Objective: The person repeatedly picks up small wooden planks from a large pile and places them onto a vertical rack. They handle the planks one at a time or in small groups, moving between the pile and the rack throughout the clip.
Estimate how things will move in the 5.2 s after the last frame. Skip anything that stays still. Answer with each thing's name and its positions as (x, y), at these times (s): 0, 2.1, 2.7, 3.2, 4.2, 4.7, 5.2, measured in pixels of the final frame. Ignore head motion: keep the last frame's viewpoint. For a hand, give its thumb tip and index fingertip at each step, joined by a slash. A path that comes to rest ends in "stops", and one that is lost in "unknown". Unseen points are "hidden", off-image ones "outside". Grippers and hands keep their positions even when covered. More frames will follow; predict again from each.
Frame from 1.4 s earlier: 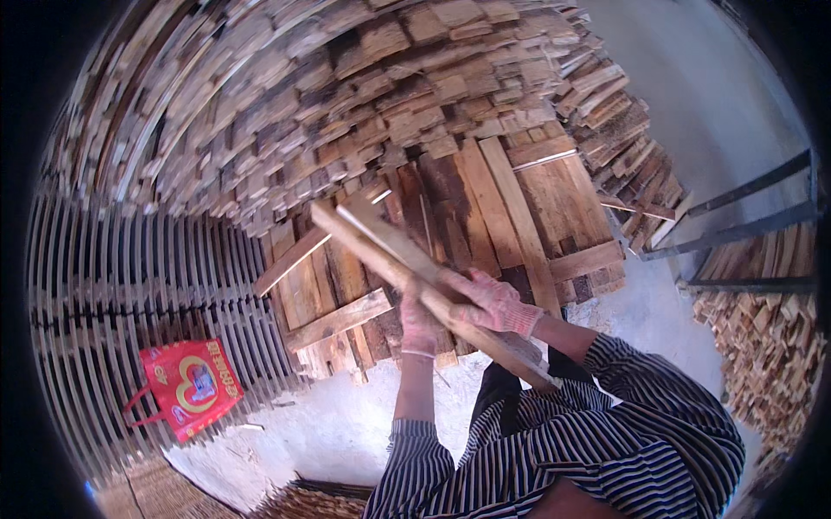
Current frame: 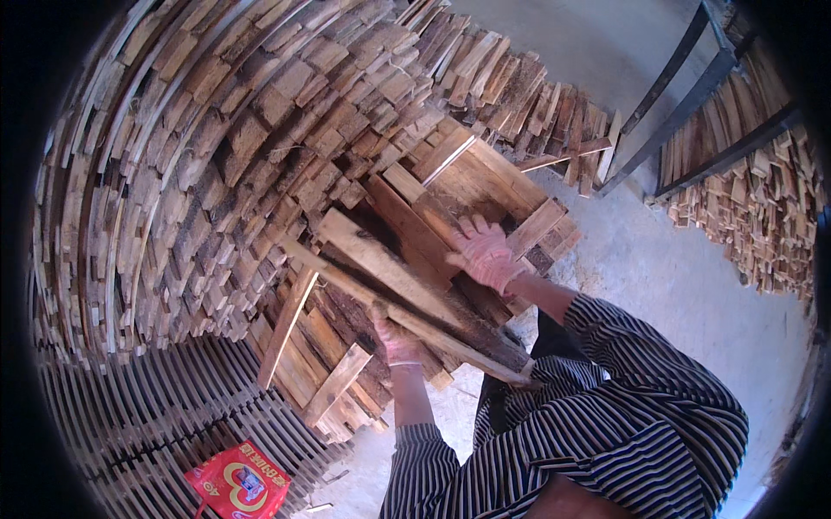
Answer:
small bunch of wooden planks: (409, 305) (364, 297) hidden hidden hidden hidden hidden
long pale wooden slat: (291, 318) (291, 318) (289, 317) (304, 294) hidden hidden hidden
bundle of brown wooden planks: hidden hidden hidden hidden hidden (575, 156) (579, 177)
left hand: (370, 306)/(382, 284) (368, 290)/(381, 277) (342, 389)/(329, 407) (345, 390)/(334, 407) (523, 120)/(518, 115) (519, 201)/(514, 204) (532, 211)/(538, 216)
right hand: (452, 258)/(454, 224) (458, 310)/(428, 275) (312, 298)/(289, 302) (325, 287)/(306, 293) (570, 178)/(578, 173) (569, 136)/(588, 132) (577, 169)/(583, 174)

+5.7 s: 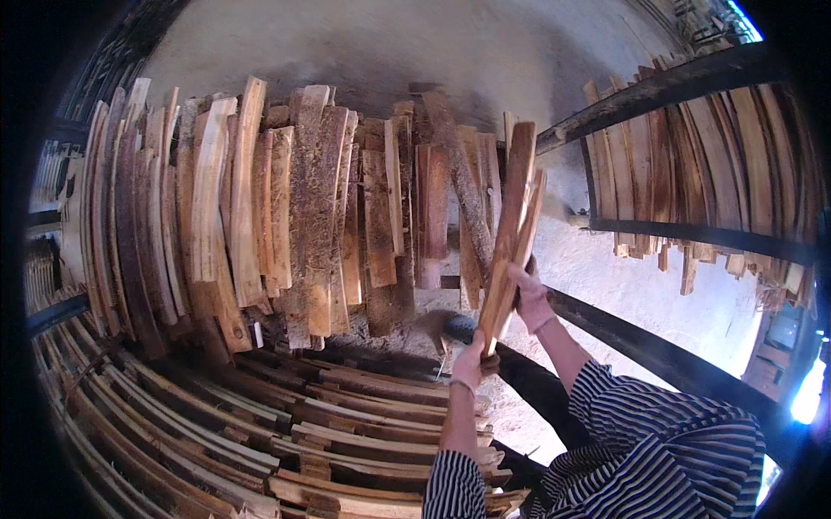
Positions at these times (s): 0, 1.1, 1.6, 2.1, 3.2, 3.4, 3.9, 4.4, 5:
bundle of brown wooden planks: (510, 240) (515, 257) outside hidden outside outside outside outside hidden
left hand: (483, 334)/(483, 341) (523, 339)/(494, 319) outside unknown
right hand: (506, 267)/(514, 250) (518, 307)/(499, 311) outside outside outside outside outside outside (407, 515)/(383, 502)

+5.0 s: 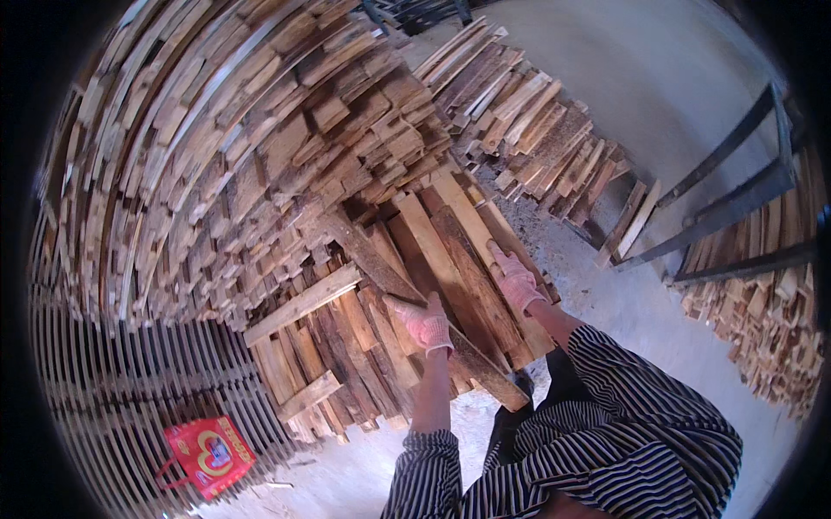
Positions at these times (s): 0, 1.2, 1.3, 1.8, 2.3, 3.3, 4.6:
short pale wooden plank: (309, 396) (309, 396) (309, 396) (315, 391) (296, 376) (328, 402) (322, 341)
long bark-edged wooden slat: (422, 311) (397, 384) (397, 381) (399, 384) (369, 402) (362, 381) (362, 381)
left hand: (437, 294)/(381, 299) (349, 426)/(340, 436) (343, 425)/(331, 430) (318, 395)/(304, 378) (299, 394)/(290, 381) (332, 409)/(327, 397) (318, 371)/(303, 346)
right hand: (492, 265)/(492, 241) (420, 394)/(398, 382) (419, 390)/(394, 382) (426, 394)/(407, 383) (387, 413)/(371, 403) (315, 313)/(294, 297) (471, 418)/(481, 391)

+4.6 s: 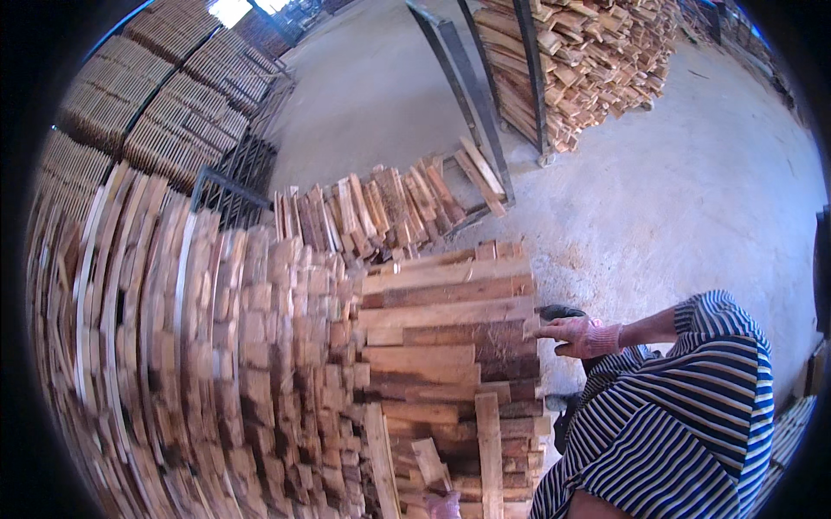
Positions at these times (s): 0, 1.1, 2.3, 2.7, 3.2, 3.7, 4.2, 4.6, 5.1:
bundle of pale wooden planks: (480, 175) (480, 175) (483, 184) (476, 179) (441, 197) (450, 199) (441, 197) (402, 201) (348, 350)
left hand: (459, 493)/(429, 494) (436, 199)/(418, 199) (493, 218)/(494, 224) (459, 210)/(459, 216) (433, 203)/(425, 222) (453, 202)/(456, 212) (457, 202)/(455, 212) (451, 192)/(425, 221) (429, 358)/(397, 383)
right hand: (559, 353)/(537, 334) (465, 208)/(471, 200) (485, 195)/(499, 192) (472, 196)/(478, 195) (440, 201)/(447, 208) (455, 197)/(460, 202) (456, 193)/(456, 198) (466, 200)/(442, 198) (447, 322)/(379, 300)

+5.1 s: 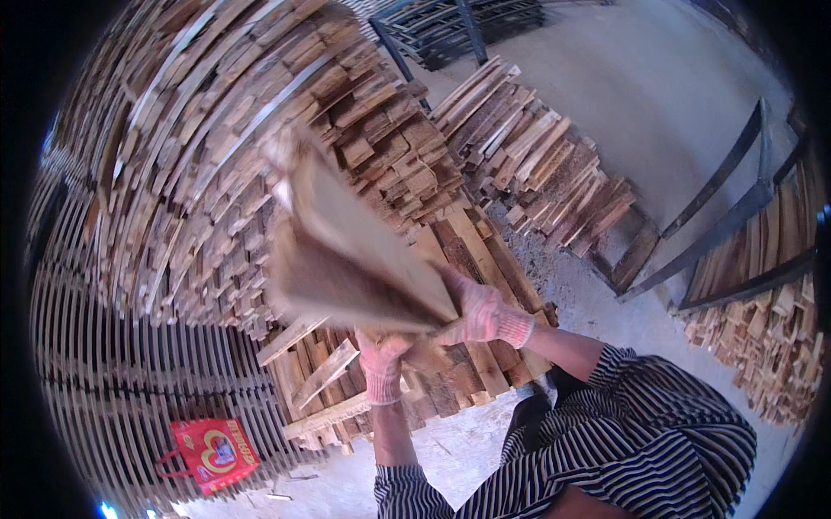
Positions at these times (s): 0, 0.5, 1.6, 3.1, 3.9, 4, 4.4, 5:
bundle of pale wooden planks: (370, 266) (374, 292) (415, 350) (446, 330) (449, 339) (449, 339) (443, 319) (424, 329)
left hand: (407, 336)/(375, 314) (379, 335)/(390, 317) (391, 358)/(407, 351) (439, 336)/(451, 326) (440, 341)/(448, 333) (442, 342)/(449, 335) (448, 326)/(452, 315) (409, 326)/(430, 306)
right hand: (436, 349)/(429, 269) (403, 352)/(418, 293) (457, 336)/(459, 308) (508, 273)/(517, 250) (496, 262)/(513, 242) (496, 261)/(513, 239) (441, 317)/(459, 296) (441, 337)/(435, 311)

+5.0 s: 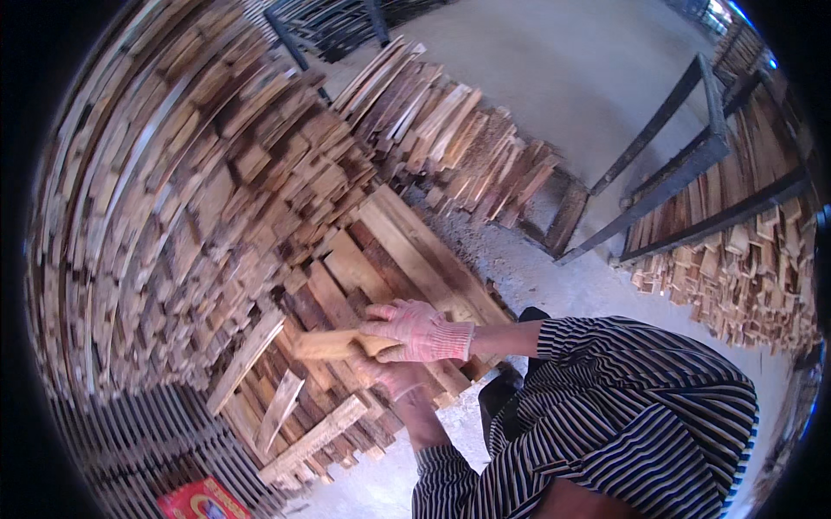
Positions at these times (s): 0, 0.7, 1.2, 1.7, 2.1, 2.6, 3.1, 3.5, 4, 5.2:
bundle of pale wooden planks: (364, 345) (359, 290) (359, 290) (359, 290) (359, 290) (359, 290) (359, 290) (359, 290) (359, 290) hidden
bundle of rough bark-edged planks: hidden hidden (500, 162) (512, 157) (526, 180) (509, 163) (519, 161) (510, 155) (496, 155) (273, 435)
left hand: (347, 347)/(364, 319) (375, 294)/(409, 309) (480, 178)/(470, 193) (511, 181)/(518, 193) (478, 194)/(453, 192) (480, 188)/(464, 191) (468, 195)/(455, 185) (522, 180)/(514, 191) (522, 234)/(477, 223) (297, 443)/(287, 419)
right hand: (385, 354)/(371, 326) (461, 201)/(469, 210) (486, 194)/(497, 202) (515, 159)/(506, 168) (525, 193)/(520, 199) (509, 174)/(506, 181) (522, 173)/(518, 181) (515, 164)/(509, 172) (514, 209)/(495, 211) (429, 347)/(392, 296)

